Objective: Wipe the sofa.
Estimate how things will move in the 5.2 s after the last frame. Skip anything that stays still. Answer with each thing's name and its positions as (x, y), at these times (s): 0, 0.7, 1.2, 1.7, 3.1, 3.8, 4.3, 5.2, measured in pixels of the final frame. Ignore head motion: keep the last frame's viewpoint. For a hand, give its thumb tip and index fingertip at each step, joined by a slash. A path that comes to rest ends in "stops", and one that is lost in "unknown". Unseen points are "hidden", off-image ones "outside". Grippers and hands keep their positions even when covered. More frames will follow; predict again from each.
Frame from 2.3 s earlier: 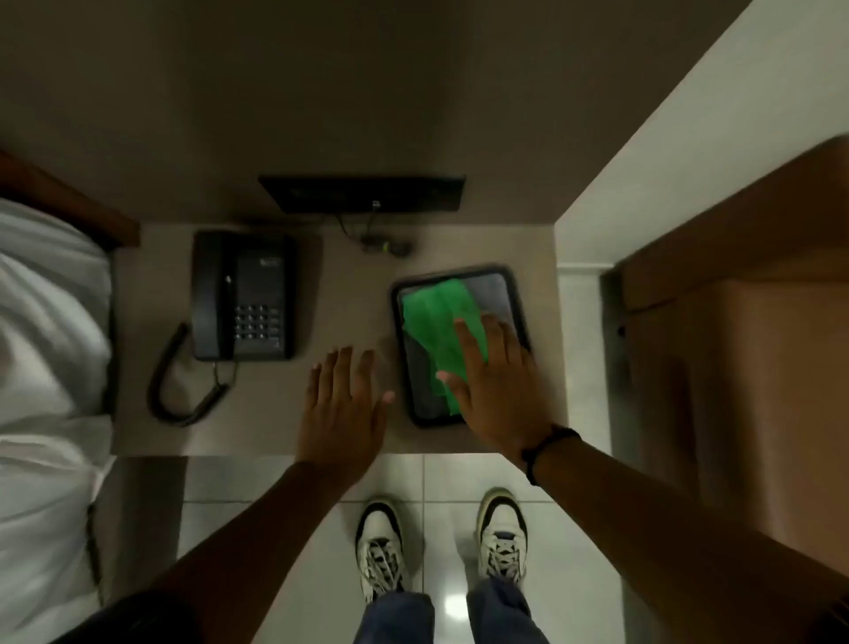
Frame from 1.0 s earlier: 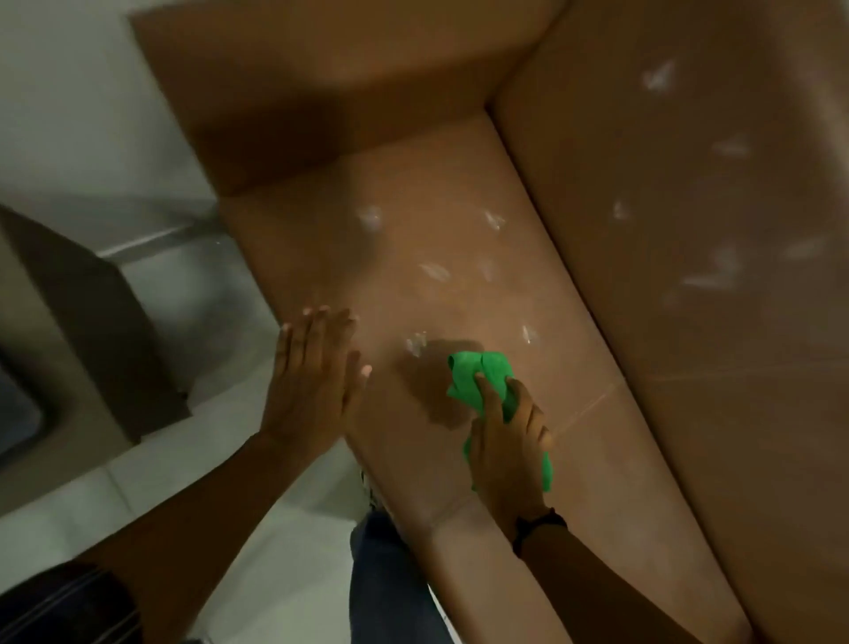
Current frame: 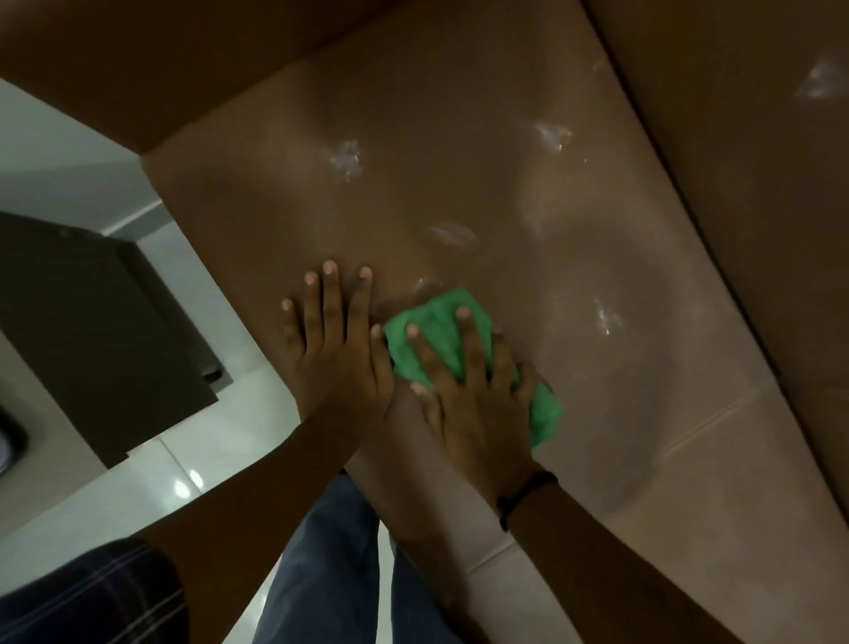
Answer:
green cleaning rag: (471, 365) (508, 325) (491, 298) (526, 333) (522, 235) (569, 299) (657, 321) (646, 266)
left hand: (369, 322)/(346, 268) (370, 325)/(345, 270) (373, 325)/(344, 272) (388, 324)/(351, 273) (391, 296)/(357, 240) (391, 301)/(357, 244) stops
right hand: (419, 374)/(429, 321) (462, 320)/(487, 274) (451, 306)/(472, 259) (479, 329)/(507, 281) (469, 231)/(492, 180) (525, 289)/(550, 242) (631, 291)/(678, 266) (616, 259)/(640, 218)

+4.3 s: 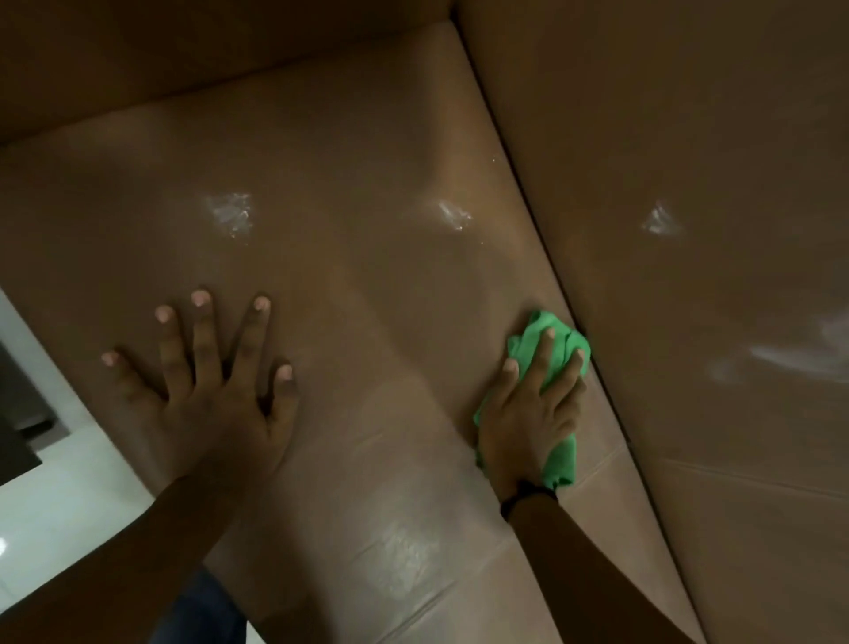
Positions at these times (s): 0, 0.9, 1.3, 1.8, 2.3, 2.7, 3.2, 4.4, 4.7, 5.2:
green cleaning rag: (539, 394) (532, 344) (524, 277) (493, 231) (487, 225) (443, 247) (336, 187) (394, 195) (427, 266) (505, 352)
left hand: (276, 370)/(241, 307) (276, 369)/(242, 306) (281, 365)/(249, 305) (283, 366)/(248, 304) (284, 369)/(252, 306) (283, 366)/(249, 302) (284, 362)/(247, 300) (280, 365)/(198, 308) (278, 367)/(198, 309) (319, 347)/(258, 279)
right hand: (518, 365)/(557, 343) (507, 335)/(528, 298) (493, 249)/(519, 219) (453, 211)/(469, 168) (446, 202)/(458, 157) (400, 215)/(411, 167) (279, 174)/(288, 119) (347, 181)/(356, 130) (397, 272)/(382, 224) (465, 338)/(475, 295)

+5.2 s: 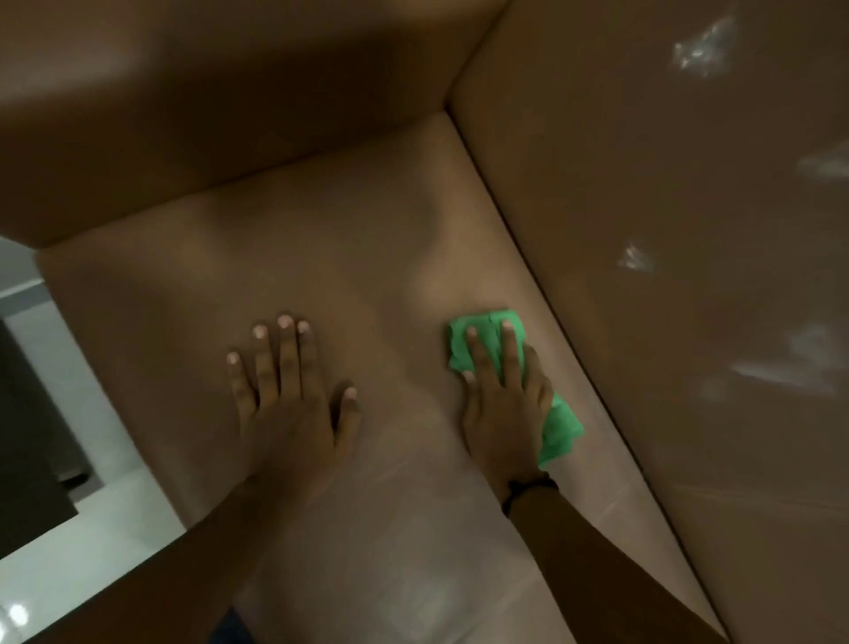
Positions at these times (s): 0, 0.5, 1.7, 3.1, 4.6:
green cleaning rag: (509, 382) (600, 401) (755, 340) (736, 248) (832, 31)
left hand: (341, 384)/(289, 325) (489, 373)/(469, 310) (513, 364)/(492, 305) stops
right hand: (472, 371)/(479, 332) (573, 411)/(551, 376) (730, 369)/(686, 320) (662, 277)/(625, 224) (725, 102)/(721, 3)

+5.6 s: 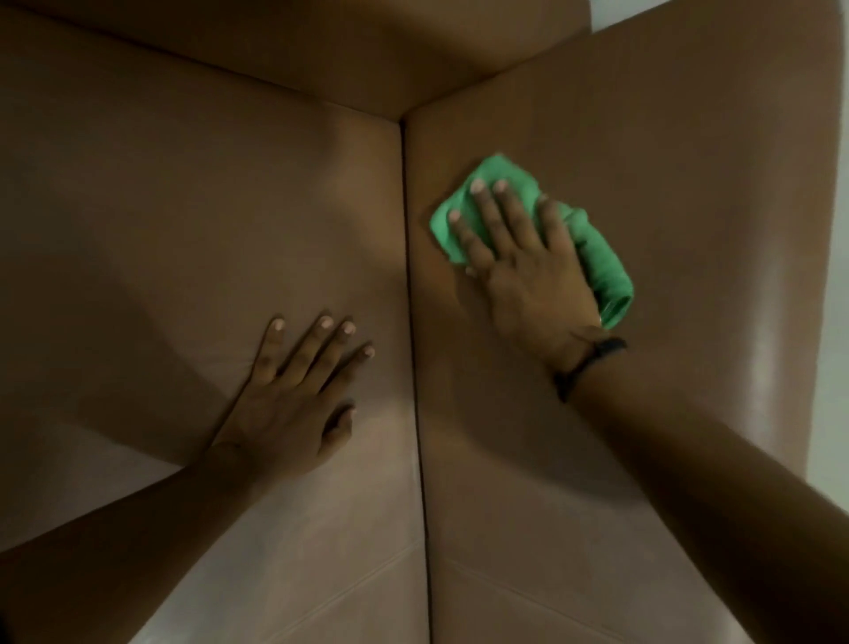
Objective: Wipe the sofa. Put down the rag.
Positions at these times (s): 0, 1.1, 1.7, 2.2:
green cleaning rag: (531, 240) (384, 623) hidden hidden
left hand: (344, 403)/(359, 337) outside unknown
right hand: (472, 266)/(466, 207) (297, 623)/(252, 536) unknown

